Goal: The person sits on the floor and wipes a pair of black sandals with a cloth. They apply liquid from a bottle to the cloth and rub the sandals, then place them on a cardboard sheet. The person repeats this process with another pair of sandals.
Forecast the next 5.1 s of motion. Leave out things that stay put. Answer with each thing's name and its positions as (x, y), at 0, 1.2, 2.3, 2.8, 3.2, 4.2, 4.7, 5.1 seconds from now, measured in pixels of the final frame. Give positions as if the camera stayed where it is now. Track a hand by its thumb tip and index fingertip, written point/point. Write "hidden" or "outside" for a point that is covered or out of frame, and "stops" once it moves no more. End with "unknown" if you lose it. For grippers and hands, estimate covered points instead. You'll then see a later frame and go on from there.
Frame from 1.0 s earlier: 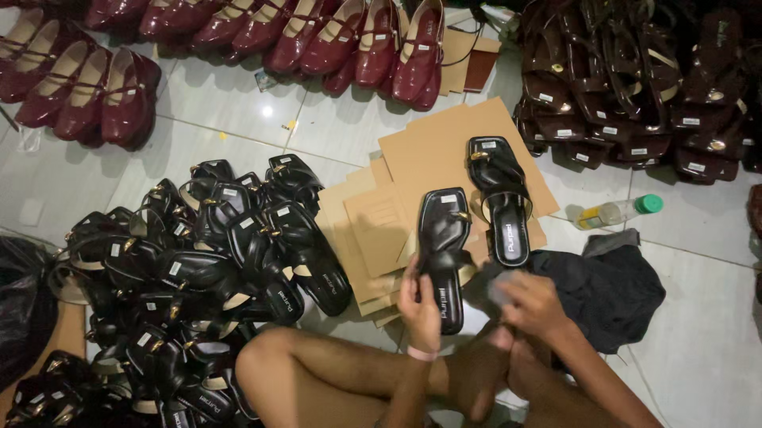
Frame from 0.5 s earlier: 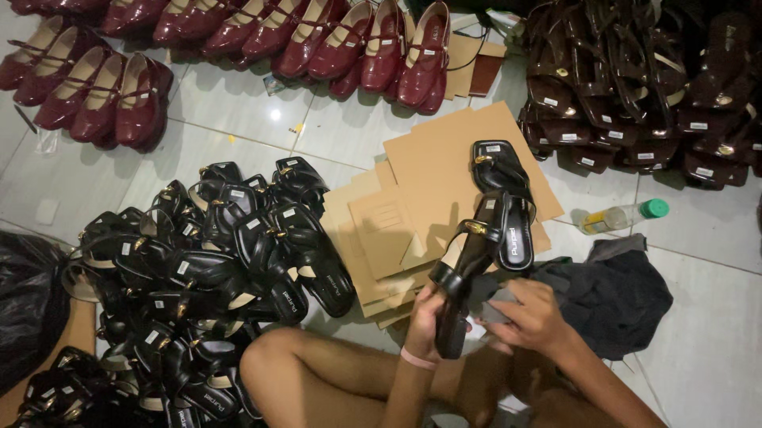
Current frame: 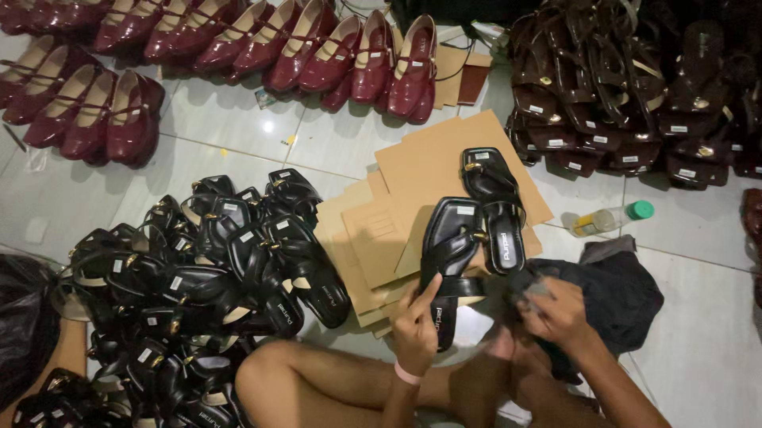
black sandal with gold buckle: (450, 267) (425, 272) (428, 275) (432, 280) (429, 269) (433, 269) stops
clear bottle with green cap: (610, 219) (610, 219) (610, 219) (610, 219) (610, 219) (633, 227) (697, 242) (629, 221)
left hand: (421, 302)/(434, 278) (389, 267)/(409, 248) (399, 275)/(416, 251) (412, 289)/(410, 256) (405, 242)/(417, 217) (458, 297)/(449, 277) (461, 302)/(458, 274) (460, 302)/(455, 271)
right hand: (520, 299)/(525, 291) (506, 277)/(478, 262) (484, 277)/(466, 264) (520, 289)/(501, 269) (701, 262)/(699, 261) (666, 215)/(695, 218) (722, 239)/(696, 234) (669, 214)/(703, 216)

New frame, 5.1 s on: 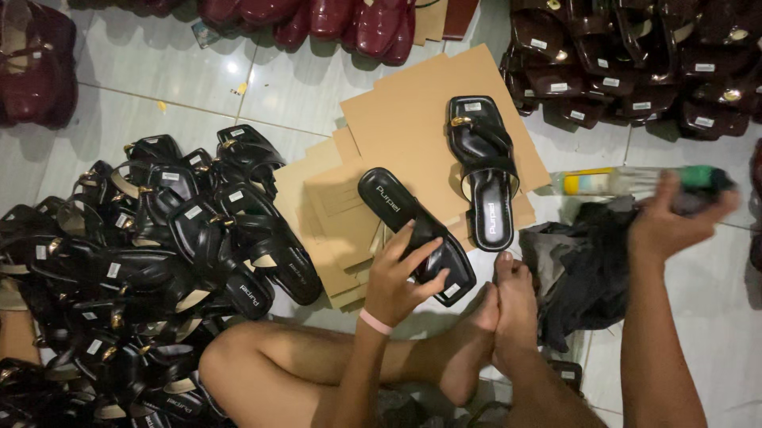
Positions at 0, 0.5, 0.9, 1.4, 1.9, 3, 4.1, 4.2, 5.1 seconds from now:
dark grey wiping cloth: (580, 267) (593, 258) (589, 264) (588, 266) (589, 266) (583, 267) stops
clear bottle with green cap: (633, 182) (605, 188) stops
left hand: (443, 271)/(437, 239) (454, 273)/(443, 236) (448, 265)/(442, 236) (443, 262)/(441, 235) (440, 261)/(438, 235) (427, 261)/(428, 236) (410, 273)/(409, 255) stops
right hand: (674, 169)/(711, 170) (555, 274)/(552, 273) (490, 286)/(472, 269) (486, 290)/(468, 270) (485, 285)/(470, 259) (470, 286)/(459, 254) (485, 309)/(470, 280) (482, 306)/(465, 279) (470, 293)/(455, 263)

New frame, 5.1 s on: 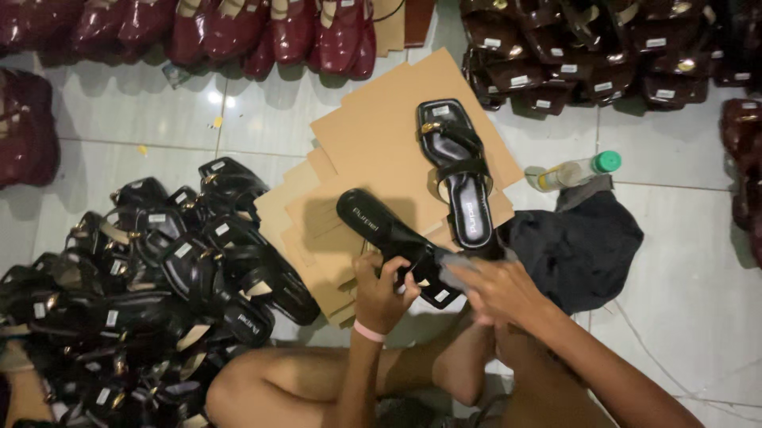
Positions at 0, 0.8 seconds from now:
left hand: (409, 273)/(402, 258) (421, 266)/(382, 234)
right hand: (471, 290)/(451, 263) (517, 304)/(506, 275)

